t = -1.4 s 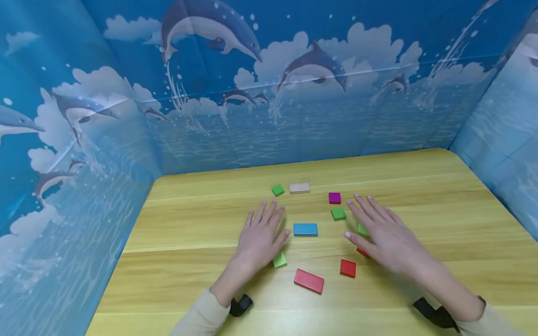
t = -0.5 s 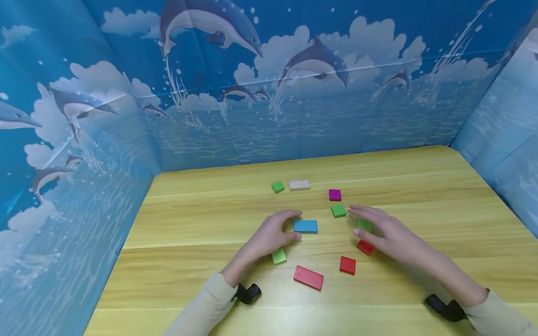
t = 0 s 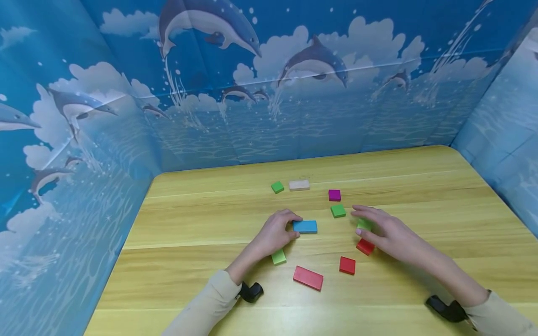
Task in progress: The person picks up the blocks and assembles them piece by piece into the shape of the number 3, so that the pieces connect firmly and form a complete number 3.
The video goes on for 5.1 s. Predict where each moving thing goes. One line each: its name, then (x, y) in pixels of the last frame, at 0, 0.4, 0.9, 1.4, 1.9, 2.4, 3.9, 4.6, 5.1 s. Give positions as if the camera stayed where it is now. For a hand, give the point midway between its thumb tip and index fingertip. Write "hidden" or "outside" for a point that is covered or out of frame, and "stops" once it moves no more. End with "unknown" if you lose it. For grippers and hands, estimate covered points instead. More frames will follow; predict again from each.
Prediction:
blue rectangular block: (305, 227) (297, 223) (288, 222) stops
light green square block: (364, 225) (364, 225) (364, 225) (364, 227) (364, 225) (355, 225) (323, 221) (310, 219) (306, 218)
left hand: (310, 227) (302, 223) (293, 221) stops

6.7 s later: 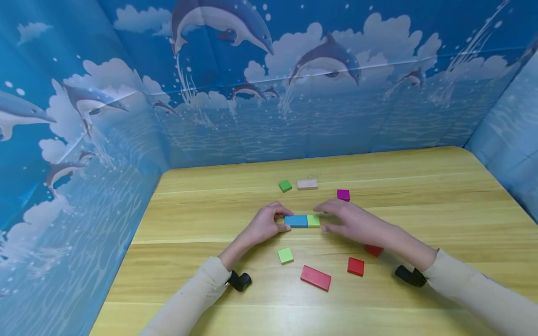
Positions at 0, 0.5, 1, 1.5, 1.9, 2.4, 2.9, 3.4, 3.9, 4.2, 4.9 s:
red square block: (374, 250) (374, 250) (374, 250) (374, 250) (376, 250) (369, 248) (351, 240) (338, 225) (330, 217) (325, 212) (318, 207)
right hand: (326, 220) (345, 232) (365, 238) (378, 249) (381, 252) (374, 249) (358, 242) (346, 228) (337, 219) (332, 215) (325, 207)

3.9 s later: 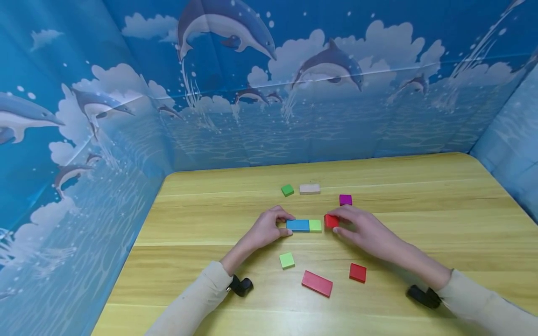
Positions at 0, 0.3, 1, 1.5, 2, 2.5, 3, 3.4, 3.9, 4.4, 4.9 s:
red square block: (332, 221) (327, 216) (320, 211) (321, 212) (320, 212) (318, 213) (316, 213) stops
right hand: (339, 223) (334, 219) (327, 211) (328, 211) (327, 212) (326, 211) (324, 212) (323, 213) (322, 212) (330, 214) (336, 234)

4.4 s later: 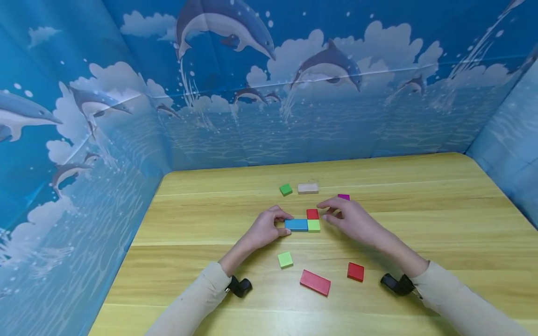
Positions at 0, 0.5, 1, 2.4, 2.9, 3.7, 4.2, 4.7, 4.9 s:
red square block: (356, 272) (356, 272) (356, 272) (353, 272) (342, 264) (323, 244) (317, 244) stops
right hand: (328, 213) (334, 233) (344, 251) (358, 276) (349, 266) (330, 247) (325, 245) stops

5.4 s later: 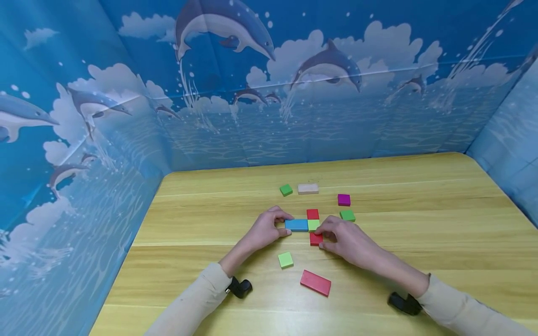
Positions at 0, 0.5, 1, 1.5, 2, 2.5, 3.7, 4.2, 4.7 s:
right hand: (326, 241) (324, 239) (325, 239) (326, 244) (326, 255) (329, 267) (366, 255) (366, 240) (359, 222)

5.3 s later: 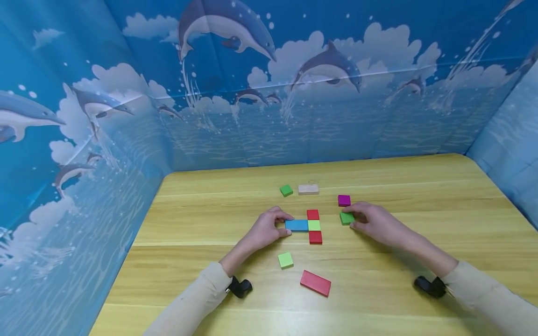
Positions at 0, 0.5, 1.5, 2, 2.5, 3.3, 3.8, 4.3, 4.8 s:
green square block: (347, 217) (347, 224) (335, 243) (329, 249) (323, 253) (321, 252) (316, 252) stops
right hand: (355, 218) (355, 224) (344, 244) (337, 250) (330, 254) (329, 253) (325, 253) stops

